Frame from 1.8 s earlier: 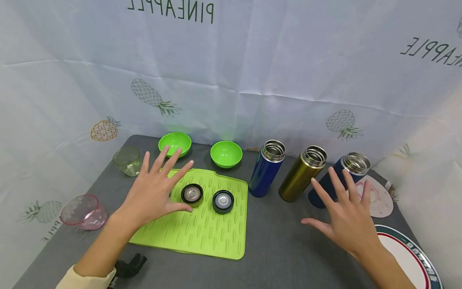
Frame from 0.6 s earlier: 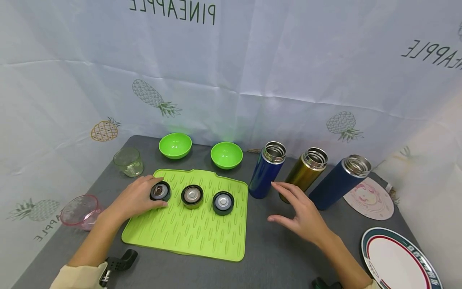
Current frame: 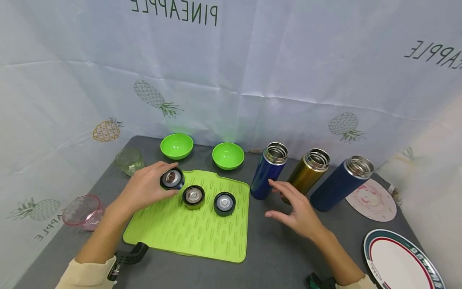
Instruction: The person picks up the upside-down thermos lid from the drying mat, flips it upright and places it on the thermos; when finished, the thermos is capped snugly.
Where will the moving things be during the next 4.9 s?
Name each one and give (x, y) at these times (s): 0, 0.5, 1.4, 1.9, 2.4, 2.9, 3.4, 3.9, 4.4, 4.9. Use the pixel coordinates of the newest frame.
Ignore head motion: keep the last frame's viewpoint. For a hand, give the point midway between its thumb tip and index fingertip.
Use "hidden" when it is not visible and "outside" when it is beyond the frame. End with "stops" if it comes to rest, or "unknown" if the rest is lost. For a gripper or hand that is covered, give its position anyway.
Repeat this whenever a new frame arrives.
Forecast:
blue thermos lid with black top: (172, 179) (212, 181) (238, 189) (241, 189) (242, 189) (242, 187) (243, 187) (245, 185) (242, 187) (235, 185)
left hand: (175, 179) (215, 182) (241, 191) (243, 190) (238, 185) (236, 188) (236, 186) (240, 191) (239, 195) (232, 193)
right hand: (268, 200) (263, 198) (248, 194) (249, 196) (250, 196) (255, 195) (251, 189) (251, 193) (250, 195) (268, 182)

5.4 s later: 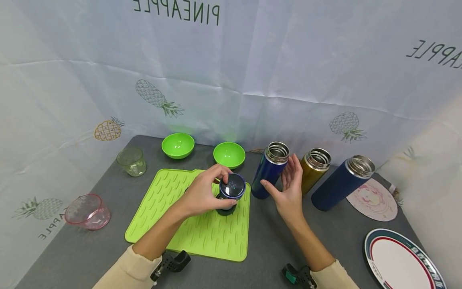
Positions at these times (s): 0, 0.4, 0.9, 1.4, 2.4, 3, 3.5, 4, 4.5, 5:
blue thermos lid with black top: (232, 187) (231, 185) (232, 175) (240, 150) (247, 154) (244, 156) (244, 158) (243, 158) stops
glossy blue thermos: (269, 172) (269, 172) (265, 171) (263, 172) (259, 174) (257, 175) stops
left hand: (230, 195) (229, 194) (229, 184) (238, 158) (246, 160) (245, 161) (250, 158) (253, 162) (254, 164) (252, 167)
right hand: (280, 169) (274, 170) (268, 170) (262, 169) (257, 172) (255, 175) stops

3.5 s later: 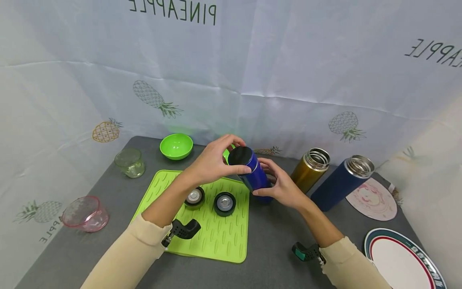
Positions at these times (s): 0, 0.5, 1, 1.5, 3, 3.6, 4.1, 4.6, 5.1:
left hand: (248, 159) (252, 163) (252, 165) (250, 167) (251, 168) (251, 164) (251, 168) (247, 175) (251, 161)

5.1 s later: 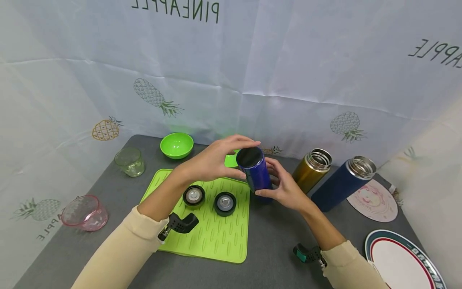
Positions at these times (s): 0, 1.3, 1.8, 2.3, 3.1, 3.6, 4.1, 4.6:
blue thermos lid with black top: (250, 159) (278, 151) stops
glossy blue thermos: (259, 177) (270, 173) stops
gold thermos lid with steel top: (194, 197) (194, 195) (193, 195) (200, 181) (244, 182) (247, 183) (250, 184) (250, 180)
left hand: (252, 161) (197, 198) (195, 199) (202, 184) (245, 184) (248, 186) (244, 179) (243, 181)
right hand: (259, 175) (272, 171) (273, 172) (286, 181) (260, 185) (257, 189) (259, 190) (265, 188)

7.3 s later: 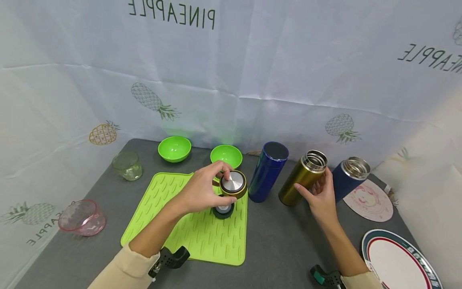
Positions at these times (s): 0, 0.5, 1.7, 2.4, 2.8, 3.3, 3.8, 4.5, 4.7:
gold thermos lid with steel top: (234, 184) (232, 183) (285, 185) (289, 189) (289, 188) (289, 193) (290, 196) (288, 195) (287, 199)
gold thermos: (301, 179) (301, 180) (301, 205) (299, 208) (300, 209) (301, 211) stops
left hand: (230, 192) (229, 192) (285, 195) (291, 198) (289, 197) (289, 203) (296, 201) (301, 204) (297, 207)
right hand: (309, 175) (305, 178) (301, 202) (300, 205) (301, 206) (302, 210) stops

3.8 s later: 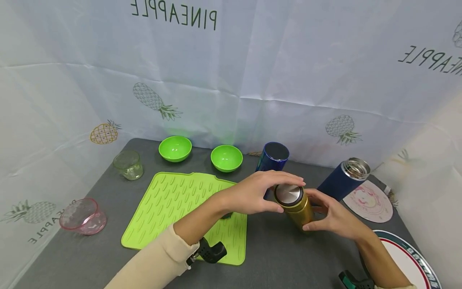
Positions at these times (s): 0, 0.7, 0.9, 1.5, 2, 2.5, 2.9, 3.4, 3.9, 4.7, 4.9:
gold thermos lid with steel top: (290, 196) (288, 195) (287, 199) (288, 197) (288, 196) (287, 197) (287, 195) (287, 194) (283, 199) (289, 190) (302, 177)
gold thermos: (301, 213) (302, 211) (300, 213) (300, 213) (300, 212) (299, 213) (301, 211) (301, 210) (297, 212) (299, 209) (302, 201)
left hand: (296, 201) (301, 204) (297, 206) (296, 205) (298, 204) (297, 205) (299, 203) (299, 200) (293, 207) (292, 200) (277, 196)
right hand: (303, 210) (301, 210) (301, 211) (301, 210) (301, 209) (300, 210) (300, 210) (299, 210) (297, 211) (301, 206) (307, 196)

